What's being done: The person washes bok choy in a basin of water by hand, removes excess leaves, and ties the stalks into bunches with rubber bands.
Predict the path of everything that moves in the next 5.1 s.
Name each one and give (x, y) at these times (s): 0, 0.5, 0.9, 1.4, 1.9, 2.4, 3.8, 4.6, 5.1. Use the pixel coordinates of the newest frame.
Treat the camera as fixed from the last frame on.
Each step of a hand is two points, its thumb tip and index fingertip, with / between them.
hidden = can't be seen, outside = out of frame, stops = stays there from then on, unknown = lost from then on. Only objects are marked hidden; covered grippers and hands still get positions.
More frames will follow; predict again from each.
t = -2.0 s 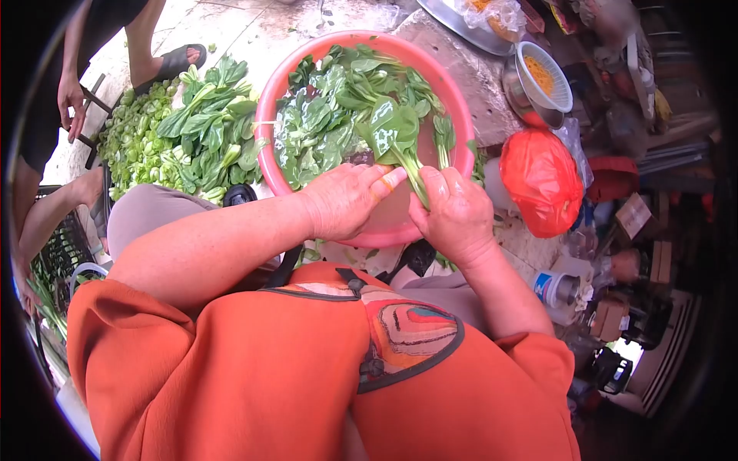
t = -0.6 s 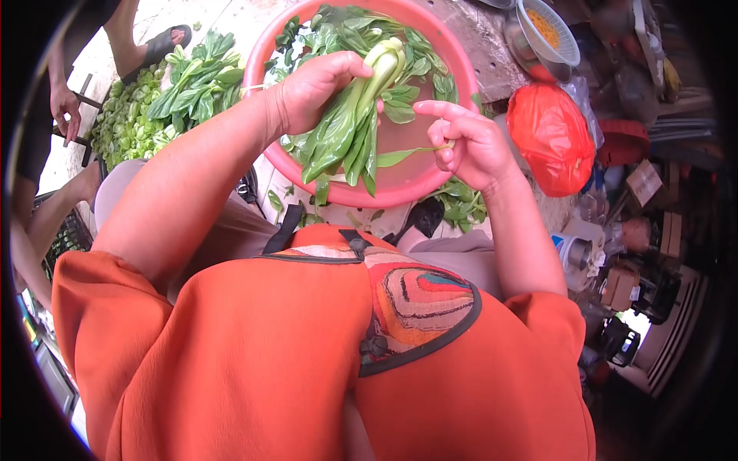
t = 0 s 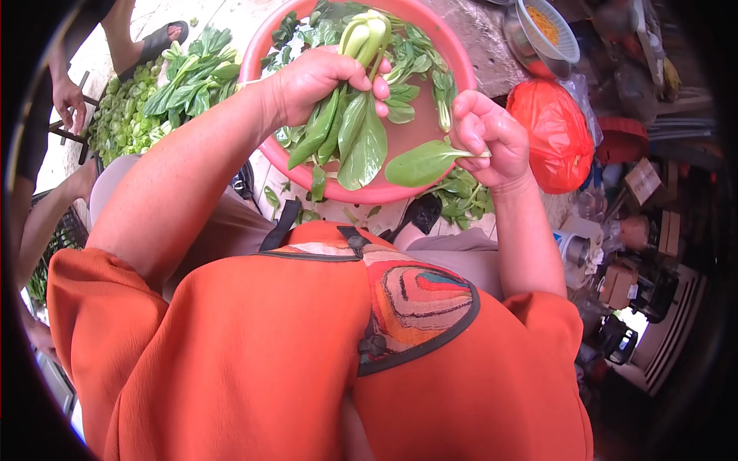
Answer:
bok choy bunch: (349, 101) (365, 127) (365, 135) (329, 80) (327, 56) (321, 74) (373, 133) (361, 100) (349, 89)
bok choy leaf: (422, 164) (391, 142) (402, 122) hidden hidden hidden hidden hidden hidden
small bok choy stalk: hidden hidden hidden (405, 104) (400, 84) (387, 91) hidden hidden hidden
left hand: (365, 85)/(387, 72) (390, 117)/(416, 109) (398, 137)/(411, 125) (373, 49)/(361, 48) (370, 28)/(354, 26) (355, 58)/(342, 47) (416, 143)/(416, 130) (401, 73)/(394, 85) (381, 50)/(376, 62)
right hand: (479, 123)/(458, 109) (444, 102)/(426, 89) (431, 107)/(422, 94) (482, 169)/(479, 162) (385, 112)/(382, 95) (379, 115)/(377, 118) (396, 63)/(399, 55) (419, 50)/(402, 58) (390, 80)/(386, 80)

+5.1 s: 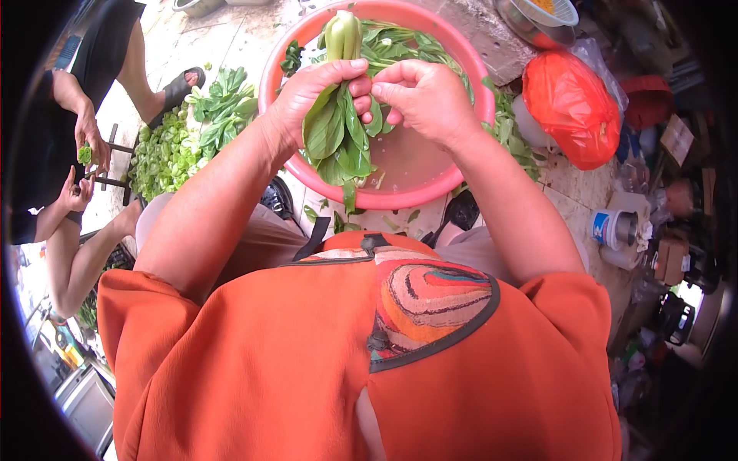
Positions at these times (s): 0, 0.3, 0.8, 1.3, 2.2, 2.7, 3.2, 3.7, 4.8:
bok choy bunch: (340, 104) (340, 108) (343, 104) (336, 101) (365, 137) (366, 154) (359, 118) (368, 102) (313, 110)
rubber band: (371, 88) (380, 82) (355, 86) hidden hidden hidden (403, 125) (410, 124) hidden
left hand: (358, 61)/(359, 74) (365, 63)/(366, 79) (359, 66)/(364, 78) (352, 57)/(351, 74) (396, 135)/(390, 139) (393, 163)/(396, 152) (385, 113)/(374, 102) (403, 91)/(396, 84) (313, 116)/(314, 90)
right hand: (375, 87)/(375, 87) (388, 77)/(384, 88) (372, 90)/(355, 92) (403, 78)/(403, 88) (482, 110)/(473, 96) (398, 151)/(400, 128) (417, 133)/(419, 145) (501, 64)/(425, 63) (412, 131)/(405, 126)

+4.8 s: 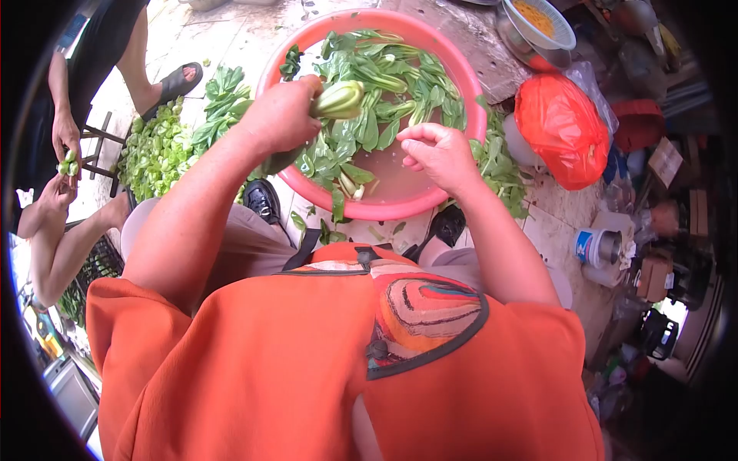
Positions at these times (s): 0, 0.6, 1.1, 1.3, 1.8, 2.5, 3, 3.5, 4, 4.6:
bok choy bunch: (452, 115) (452, 117) (417, 134) (414, 141) (363, 142) (335, 127) (334, 142) (336, 100) (335, 82) (317, 84)
small bok choy stalk: hidden hidden hidden hidden hidden hidden hidden (427, 117) (421, 128) (416, 132)
left hand: (311, 124)/(313, 97) (296, 100)/(294, 84) (321, 118)/(321, 100) (319, 121)/(322, 102) (346, 167)/(358, 117) (342, 90)/(362, 104) (365, 126)/(368, 138) (360, 94)/(352, 101) (357, 76)/(347, 83) (341, 81)/(334, 80)
right hand: (407, 145)/(400, 140) (445, 155)/(447, 139) (413, 142)/(417, 136) (398, 169)/(401, 162) (376, 121)/(376, 128) (380, 100)/(375, 100) (360, 94)/(356, 94) (429, 132)/(437, 136) (425, 137)/(427, 138) (425, 132)/(425, 130)

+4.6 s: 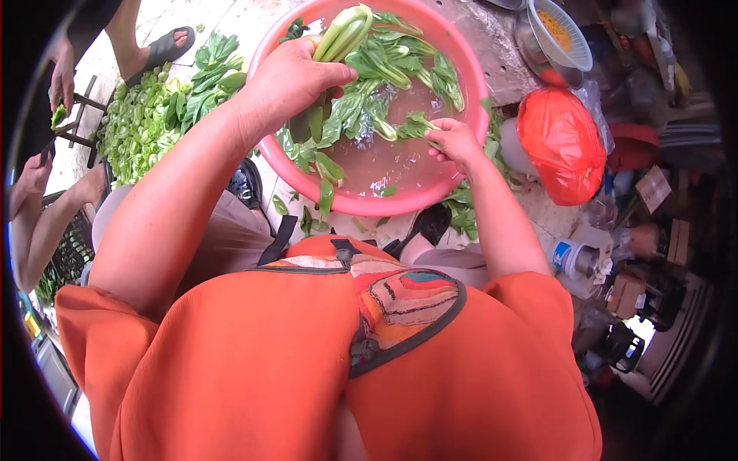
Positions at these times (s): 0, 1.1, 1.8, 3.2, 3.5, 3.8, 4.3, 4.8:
bok choy bunch: (326, 69) (325, 63) (352, 109) (372, 147) (360, 149) (353, 122) (331, 77) (346, 78)
small bok choy stalk: (417, 129) (413, 151) (394, 136) hidden hidden hidden hidden hidden
bok choy leaf: hidden hidden hidden (397, 190) (456, 199) (489, 171) hidden hidden
left hand: (355, 70)/(346, 67) (350, 44)/(355, 44) (395, 102)/(399, 93) (403, 143)/(410, 131) (393, 154)/(399, 147) (383, 138)/(379, 124) (370, 75)/(354, 71) (378, 83)/(364, 78)
right hand: (427, 131)/(427, 128) (450, 120)/(444, 106) (409, 116)/(407, 104) (414, 104)/(419, 108) (437, 137)/(439, 131) (493, 177)/(499, 163) (371, 148)/(376, 142) (433, 131)/(448, 129)

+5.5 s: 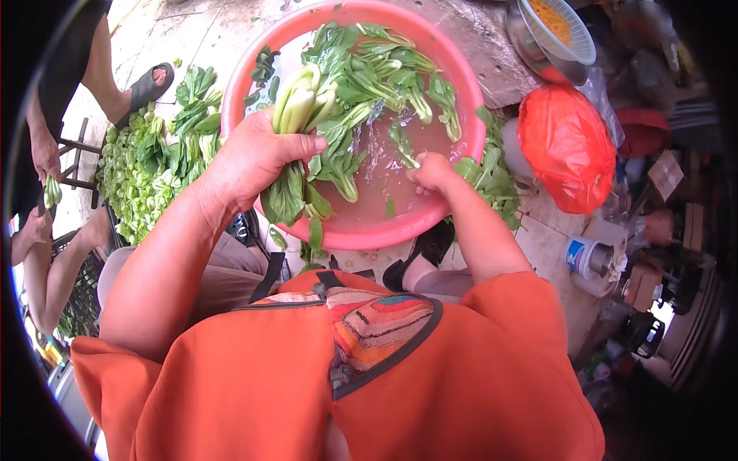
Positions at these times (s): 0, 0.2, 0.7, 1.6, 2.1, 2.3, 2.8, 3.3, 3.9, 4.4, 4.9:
bok choy bunch: (293, 141) (288, 136) (345, 184) (338, 210) (333, 192) (327, 194) (329, 214) (317, 210) (339, 225) (320, 175) (307, 164)
small bok choy stalk: (404, 148) (412, 154) (388, 195) hidden hidden hidden hidden hidden hidden hidden hidden
rubber band: hidden hidden hidden hidden hidden hidden (365, 208) (366, 224) (351, 212) (342, 204) (379, 170)
left hand: (326, 142)/(315, 132) (317, 142)/(310, 128) (375, 218)/(381, 171) (366, 224)/(372, 203) (362, 198)/(359, 186) (361, 185)/(356, 183) (343, 177)/(370, 191) (348, 175)/(351, 186) (371, 230)/(375, 205) (350, 175)/(343, 141) (335, 153)/(343, 121)
right hand: (411, 167)/(413, 167) (427, 167)/(430, 165) (393, 206)/(408, 211) (440, 178)/(433, 193) (488, 186)/(479, 190) (497, 208)/(489, 178) (388, 217)/(380, 201) (418, 194)/(392, 203) (371, 241)/(391, 150) (353, 256)/(355, 229) (444, 184)/(428, 190)

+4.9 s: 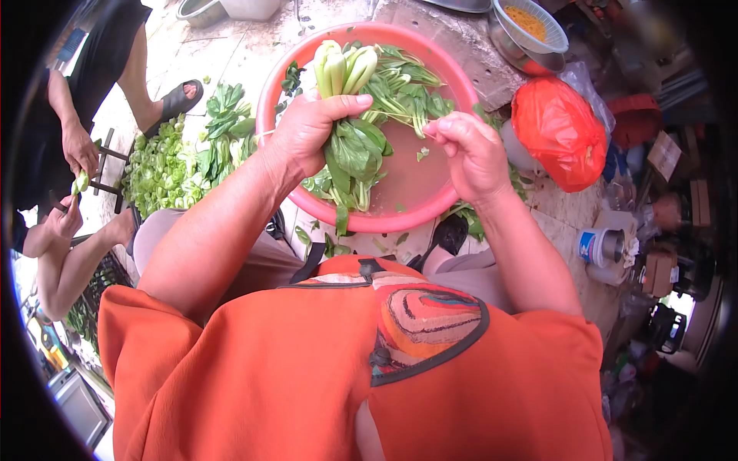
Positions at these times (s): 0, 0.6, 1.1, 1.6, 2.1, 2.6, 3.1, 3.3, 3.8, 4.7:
bok choy bunch: (346, 115) (382, 152) (355, 158) hidden hidden hidden hidden hidden hidden hidden
bok choy bunch: hidden hidden hidden (363, 182) (377, 168) (374, 152) (346, 145) (345, 146) (321, 130) (273, 103)
left hand: (367, 101)/(370, 88) (393, 165)/(383, 139) (362, 174)/(354, 150) (202, 88)/(180, 59) (281, 119)/(289, 86) (341, 141)/(346, 110) (349, 124)/(353, 127) (348, 124)/(354, 130) (344, 105)/(339, 113) (269, 53)/(268, 60)
right hand: (445, 122)/(435, 130) (454, 111)/(418, 123) (374, 186)/(368, 157) (386, 199)/(388, 197) (397, 174)/(402, 175) (393, 135)/(402, 141) (376, 112)/(375, 122) (366, 116)/(366, 119) (379, 114)/(372, 111) (329, 187)/(331, 173)

